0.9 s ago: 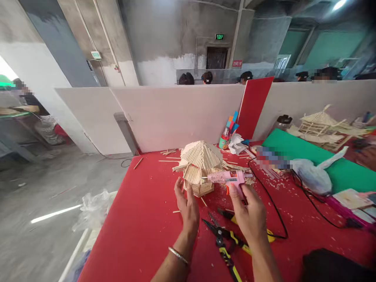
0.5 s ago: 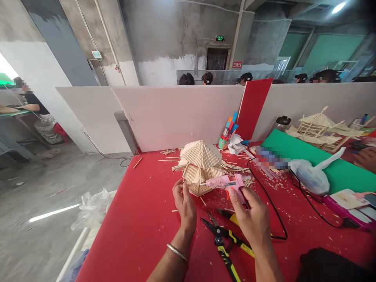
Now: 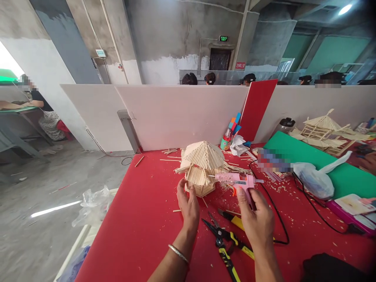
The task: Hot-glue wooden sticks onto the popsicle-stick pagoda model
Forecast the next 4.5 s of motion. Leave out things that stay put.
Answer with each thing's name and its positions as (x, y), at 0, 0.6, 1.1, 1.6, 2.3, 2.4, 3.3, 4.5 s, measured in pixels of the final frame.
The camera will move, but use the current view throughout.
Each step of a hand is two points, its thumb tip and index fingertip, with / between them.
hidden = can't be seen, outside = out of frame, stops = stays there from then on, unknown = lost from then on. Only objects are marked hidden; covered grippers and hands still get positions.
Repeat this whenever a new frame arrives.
pink hot glue gun: (241, 182) (250, 186) (261, 189) (282, 219) (294, 217) (285, 210) hidden (298, 220)
short wooden stick piece: (188, 183) (192, 187) (203, 191) (206, 192) (219, 199) (219, 198) (217, 197) (225, 202)
left hand: (191, 185)/(185, 180) (195, 186)/(193, 195) (208, 191)/(208, 194) (212, 194)/(211, 194) (224, 201)/(222, 206) (224, 200)/(220, 209) (221, 196)/(219, 202) (229, 202)/(229, 204)
right hand: (240, 191)/(240, 194) (251, 196)/(251, 197) (263, 199)/(260, 200) (279, 231)/(279, 224) (302, 225)/(304, 216) (288, 208)/(280, 202) (242, 179)/(242, 180) (230, 202)/(226, 200)

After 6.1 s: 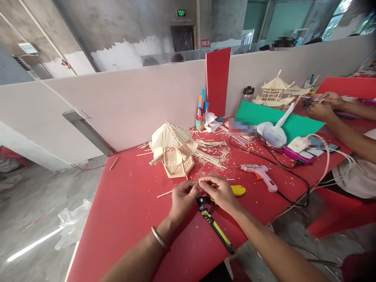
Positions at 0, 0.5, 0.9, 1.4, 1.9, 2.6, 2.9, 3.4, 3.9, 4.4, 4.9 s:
yellow and black snips: (210, 216) (210, 216) (210, 216) (210, 216) (210, 216) (210, 216) (210, 216) (210, 216) (219, 199) (215, 196) (201, 189)
short wooden stick piece: (197, 183) (198, 185) (199, 184) (198, 182) (200, 183) (196, 182) (196, 181) (190, 179) (185, 176) stops
left hand: (199, 183)/(201, 186) (201, 189)/(203, 193) (201, 183)/(200, 190) (199, 182)/(200, 188) (199, 183)/(197, 191) (201, 185)/(197, 183) (195, 181)/(195, 179) (189, 180)/(189, 179) (185, 177)/(184, 179) (187, 174)/(184, 175) (189, 174)/(184, 173)
right hand: (201, 182)/(199, 183) (201, 182)/(202, 189) (202, 182)/(203, 188) (201, 180)/(201, 185) (204, 178)/(203, 185) (198, 182)/(194, 184) (204, 193)/(198, 188) (220, 235)/(215, 204) (228, 217)/(222, 192) (212, 220)/(197, 204) (209, 206)/(209, 175)

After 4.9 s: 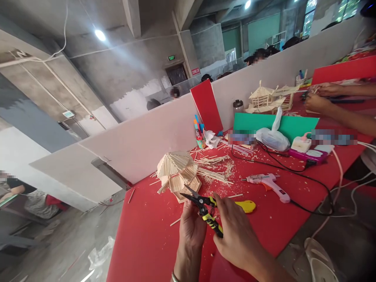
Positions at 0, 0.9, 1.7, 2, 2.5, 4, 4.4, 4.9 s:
yellow and black snips: (207, 211) (207, 217) (208, 219) (213, 212) (217, 229) (222, 232) stops
left hand: (194, 197)/(191, 196) (194, 201)/(193, 200) (195, 202)/(194, 205) (192, 201)/(191, 204) (194, 201)/(193, 202) (195, 201)/(197, 205) (197, 201)/(200, 205) (196, 201)/(200, 208)
right hand: (221, 228)/(214, 195) (218, 238)/(212, 205) (218, 242)/(210, 221) (223, 233)/(214, 210) (231, 245)/(222, 217) (202, 205)/(196, 198) (202, 205)/(194, 197) (198, 202)/(193, 197)

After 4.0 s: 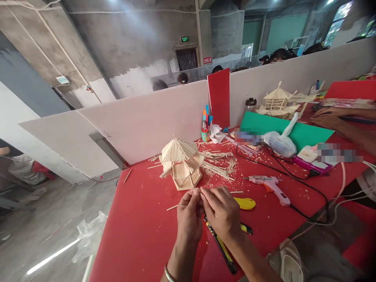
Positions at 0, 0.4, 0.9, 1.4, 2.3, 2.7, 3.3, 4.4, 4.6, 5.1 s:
pink hot glue gun: (270, 183) (270, 183) (270, 183) (270, 183) (265, 139) (227, 161) (219, 161) (214, 161) stops
short wooden stick piece: (199, 189) (199, 189) (197, 189) (198, 190) (193, 185) (189, 185) (191, 176) (195, 174) stops
left hand: (199, 190)/(199, 195) (201, 191)/(202, 195) (201, 190)/(202, 197) (199, 190)/(200, 195) (196, 185)/(195, 189) (191, 184)/(192, 191) (192, 177)/(193, 183) stops
right hand: (205, 195)/(200, 188) (206, 195)/(199, 186) (202, 192)/(197, 186) (232, 184)/(228, 178) (253, 155)/(261, 158) (228, 174)/(232, 172) (218, 169)/(225, 163) (218, 168)/(219, 162) stops

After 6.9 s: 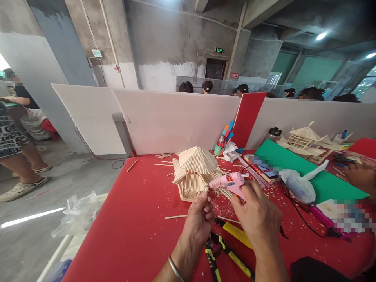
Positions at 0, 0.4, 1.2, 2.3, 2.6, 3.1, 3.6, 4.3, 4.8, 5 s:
pink hot glue gun: (233, 183) (234, 184) (233, 183) (233, 184) (233, 184) (231, 184) (222, 185) stops
short wooden stick piece: (207, 190) (208, 190) (207, 189) (207, 189) (207, 187) (203, 188) (195, 189) stops
left hand: (207, 194)/(205, 198) (207, 192)/(205, 197) (207, 195)/(203, 195) (207, 189)/(204, 196) (206, 190)/(205, 194) (202, 188)/(200, 194) (193, 189)/(193, 191) (196, 195)/(195, 192) (194, 194)/(196, 190) (193, 194)/(195, 190)
right hand: (239, 190)/(238, 188) (241, 193)/(240, 190) (239, 192)/(239, 190) (239, 192)/(239, 190) (240, 193)/(239, 189) (238, 193)/(235, 188) (230, 192)/(228, 187) stops

